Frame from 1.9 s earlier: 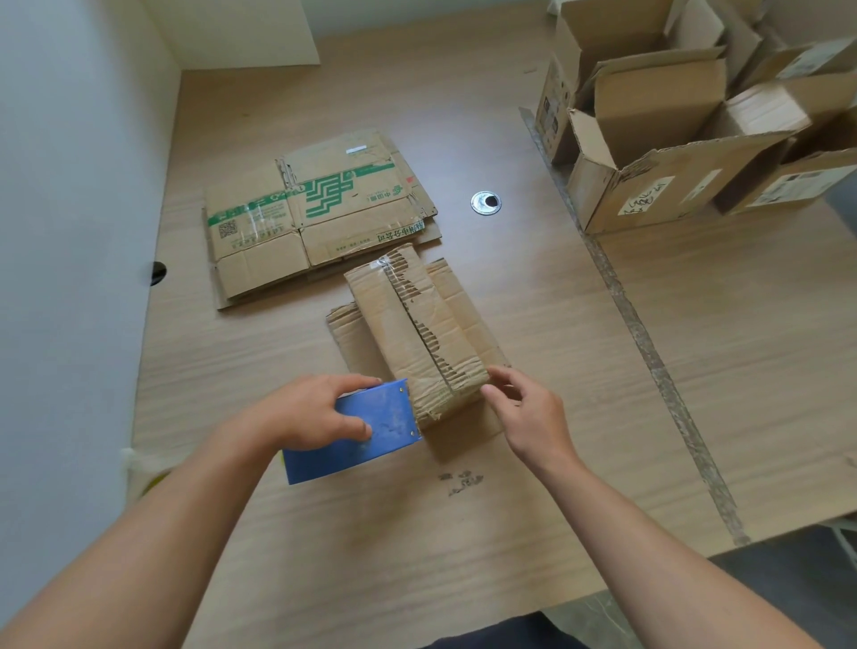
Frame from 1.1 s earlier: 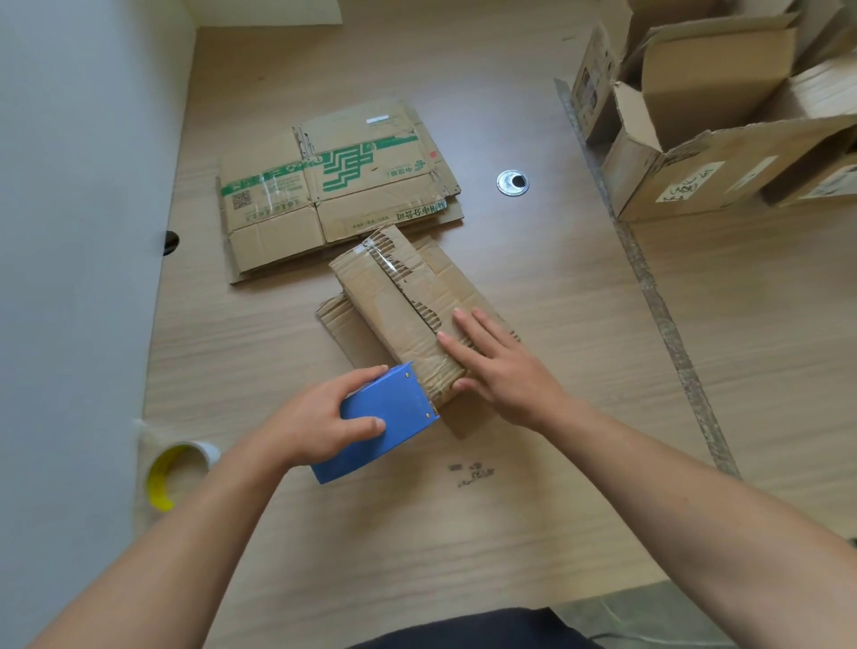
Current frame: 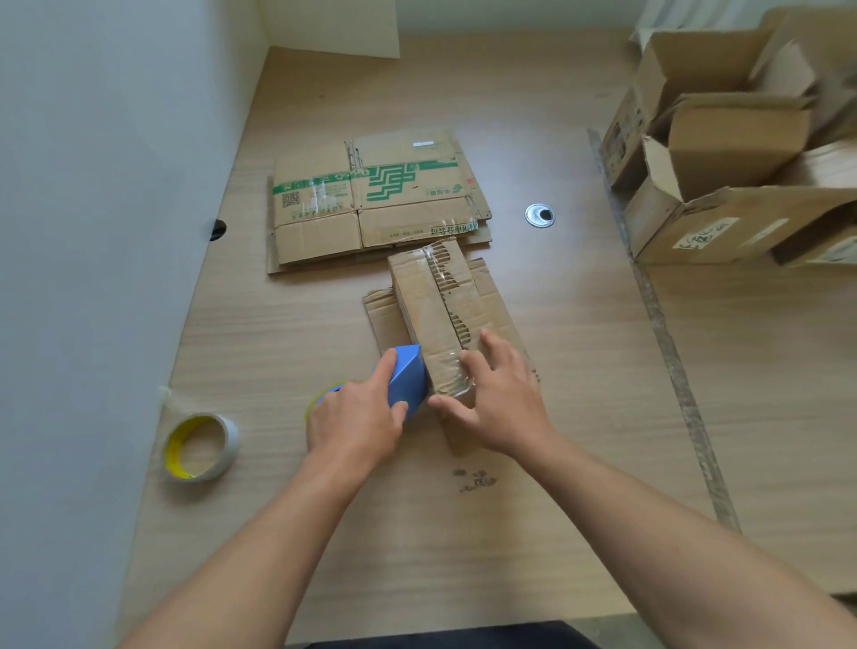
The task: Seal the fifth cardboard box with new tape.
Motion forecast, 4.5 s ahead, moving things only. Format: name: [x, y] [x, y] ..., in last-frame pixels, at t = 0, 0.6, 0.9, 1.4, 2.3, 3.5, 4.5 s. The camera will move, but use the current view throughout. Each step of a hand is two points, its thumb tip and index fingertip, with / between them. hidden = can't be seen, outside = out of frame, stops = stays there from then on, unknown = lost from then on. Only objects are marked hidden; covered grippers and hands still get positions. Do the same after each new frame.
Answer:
blue tape dispenser: [382, 391] [366, 414] [385, 385] [425, 406] [421, 432] [437, 415] [455, 447]
oblong brown cardboard box with torn seam: [439, 321] [444, 343] [462, 392] [494, 439] [495, 423] [511, 382] [500, 366]
left hand: [399, 393]/[389, 346] [370, 404]/[352, 347] [385, 382]/[367, 320] [431, 411]/[428, 353] [423, 427]/[404, 369] [441, 413]/[411, 359] [457, 478]/[468, 403]
right hand: [435, 392]/[460, 356] [445, 414]/[463, 349] [501, 451]/[480, 391] [558, 452]/[501, 421] [563, 370]/[563, 358] [478, 472]/[485, 410] [501, 410]/[483, 370]

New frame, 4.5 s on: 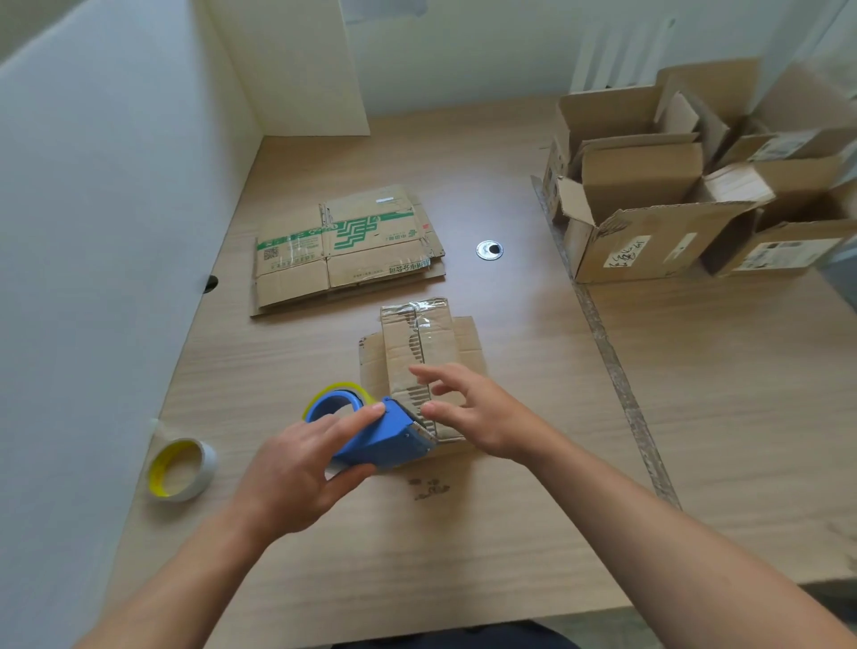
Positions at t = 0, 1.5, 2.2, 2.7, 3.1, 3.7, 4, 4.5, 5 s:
blue tape dispenser: [370, 432] [346, 468] [348, 464] [351, 462] [343, 462] [328, 449] [351, 423] [285, 448] [265, 465]
oblong brown cardboard box with torn seam: [420, 368] [425, 378] [422, 374] [398, 366] [398, 362] [400, 360] [403, 357] [402, 360] [406, 364]
left hand: [374, 460]/[379, 394] [369, 456]/[379, 417] [368, 453]/[380, 415] [369, 449]/[381, 412] [345, 454]/[361, 406] [325, 433]/[332, 391] [340, 413]/[342, 378] [287, 458]/[269, 406] [321, 452]/[296, 422]
right hand: [421, 405]/[408, 374] [480, 433]/[478, 425] [461, 438]/[470, 426] [466, 420]/[432, 395] [448, 415]/[418, 394] [438, 422]/[414, 395] [426, 422]/[412, 396] [417, 413]/[420, 375] [428, 414]/[459, 387]

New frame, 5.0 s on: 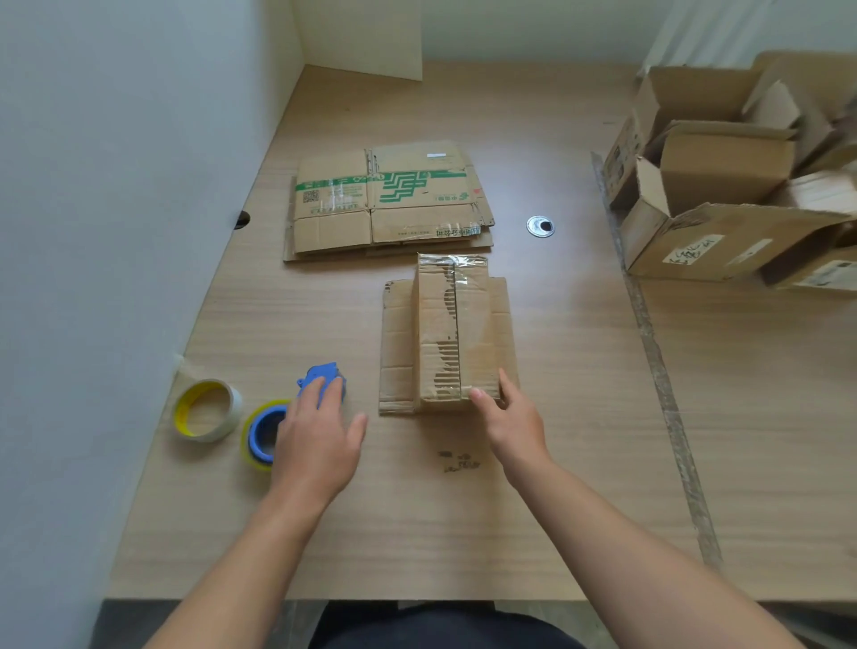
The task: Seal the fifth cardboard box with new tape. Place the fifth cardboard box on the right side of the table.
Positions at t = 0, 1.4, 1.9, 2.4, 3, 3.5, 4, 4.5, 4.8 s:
oblong brown cardboard box with torn seam: [453, 335] [491, 415] [494, 412] [498, 418] [482, 375] [473, 343] [468, 290] [527, 250] [536, 261]
left hand: [361, 414]/[335, 380] [426, 418]/[414, 389] [432, 410]/[413, 373] [417, 386]/[403, 356] [406, 342]/[366, 305] [431, 331]/[387, 295] [353, 296]/[349, 242] [387, 269]/[398, 222] [410, 285]/[402, 239]
right hand: [472, 389]/[502, 366] [553, 355]/[562, 370] [561, 366]/[560, 346] [567, 446]/[582, 378] [559, 387]/[583, 326] [527, 332]/[603, 308] [609, 298]/[586, 302] [630, 330]/[639, 308] [646, 332]/[678, 310]

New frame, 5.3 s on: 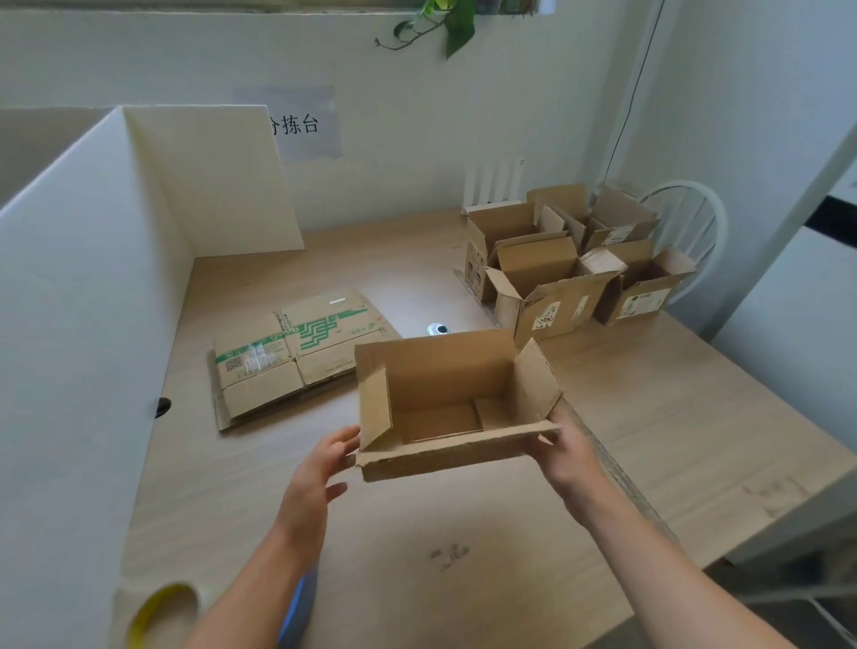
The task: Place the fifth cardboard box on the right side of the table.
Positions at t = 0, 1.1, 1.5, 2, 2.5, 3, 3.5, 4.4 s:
oblong brown cardboard box with torn seam: [455, 408] [467, 513] [475, 541] [478, 523] [478, 500] [470, 508] [478, 503] [611, 416]
left hand: [344, 440]/[363, 425] [396, 511]/[385, 485] [421, 563]/[405, 544] [391, 504]/[354, 470] [417, 496]/[399, 466] [409, 508]/[391, 476] [424, 494]/[396, 469] [551, 382]/[571, 394]
right hand: [511, 429]/[514, 402] [495, 475]/[504, 432] [498, 472]/[504, 463] [562, 464]/[596, 429] [550, 463]/[569, 436] [559, 453]/[553, 447] [588, 542]/[572, 513] [685, 432]/[707, 407]

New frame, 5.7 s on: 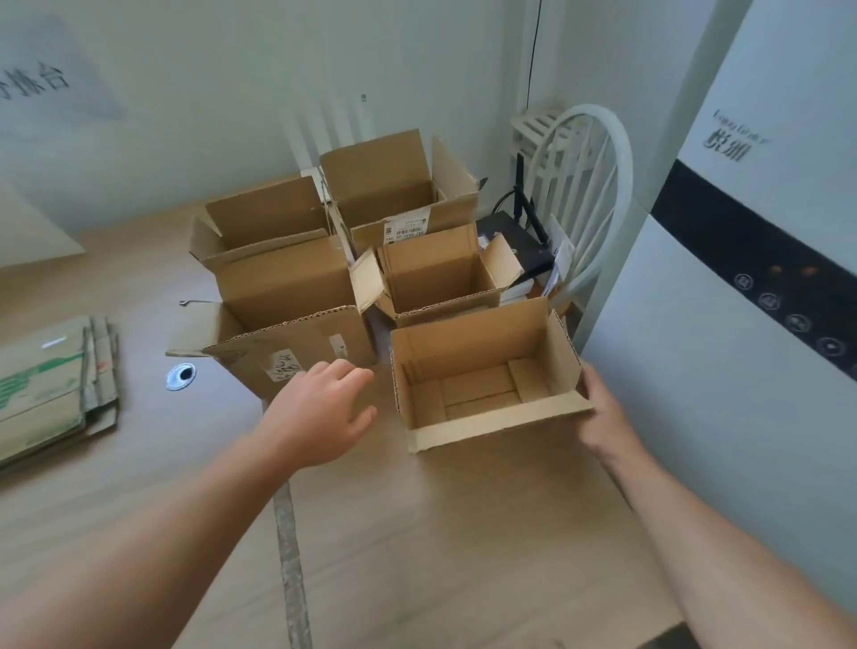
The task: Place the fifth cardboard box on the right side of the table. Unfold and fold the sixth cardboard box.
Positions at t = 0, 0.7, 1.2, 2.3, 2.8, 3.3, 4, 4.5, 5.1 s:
cardboard box with green print: [34, 388] [34, 388] [34, 388] [34, 388] [34, 388] [45, 416] [35, 478] outside outside
left hand: [374, 405]/[370, 374] [364, 414]/[362, 382] [160, 537]/[176, 486] outside outside outside outside outside outside
right hand: [543, 403]/[556, 357] [537, 417]/[545, 408] [355, 525]/[373, 519] outside outside/[5, 402] [43, 374]/[75, 359] [76, 426]/[82, 433] outside/[40, 506] outside

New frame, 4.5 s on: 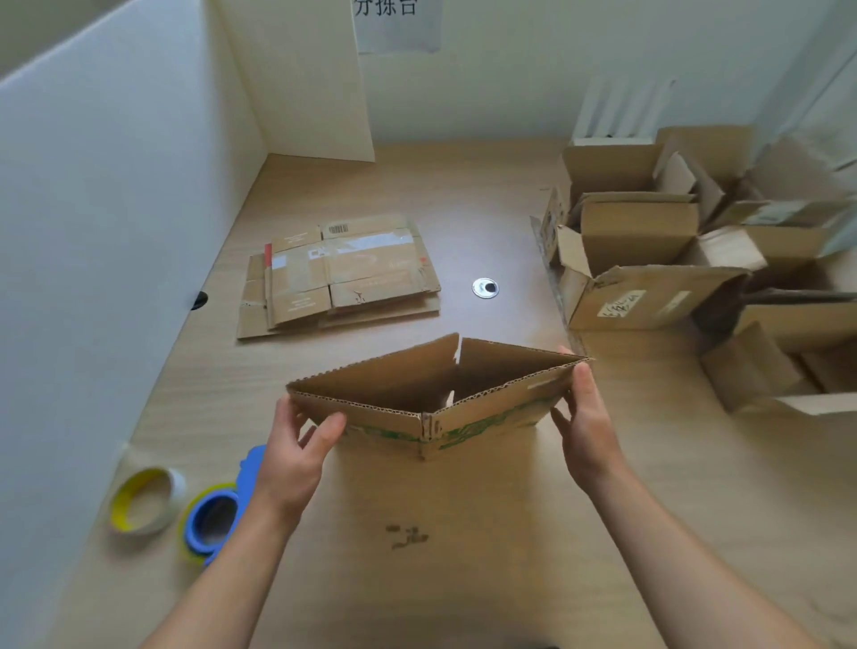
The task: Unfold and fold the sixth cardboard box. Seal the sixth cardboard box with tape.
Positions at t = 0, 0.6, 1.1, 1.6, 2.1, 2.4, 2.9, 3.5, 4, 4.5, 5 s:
cardboard box with green print: [435, 397] [432, 423] [423, 441] [419, 439] [418, 437] [419, 434] [419, 443] [422, 431] [414, 428] [424, 429] [419, 440]
left hand: [338, 416]/[330, 392] [360, 431]/[343, 408] [372, 526]/[373, 457] [372, 512]/[375, 468] [361, 464]/[327, 418] [360, 457]/[331, 415] [357, 448]/[332, 400] [362, 433]/[347, 396] [355, 463]/[333, 414] [362, 434]/[340, 390] [322, 459]/[310, 420]
right hand: [574, 363]/[546, 348] [532, 419]/[528, 374] [512, 483]/[507, 415] [483, 496]/[466, 425] [465, 455]/[499, 379] [449, 424]/[483, 333] [461, 437]/[464, 398] [443, 416]/[451, 379] [399, 469]/[402, 404] [422, 427]/[424, 388] [398, 447]/[400, 406]

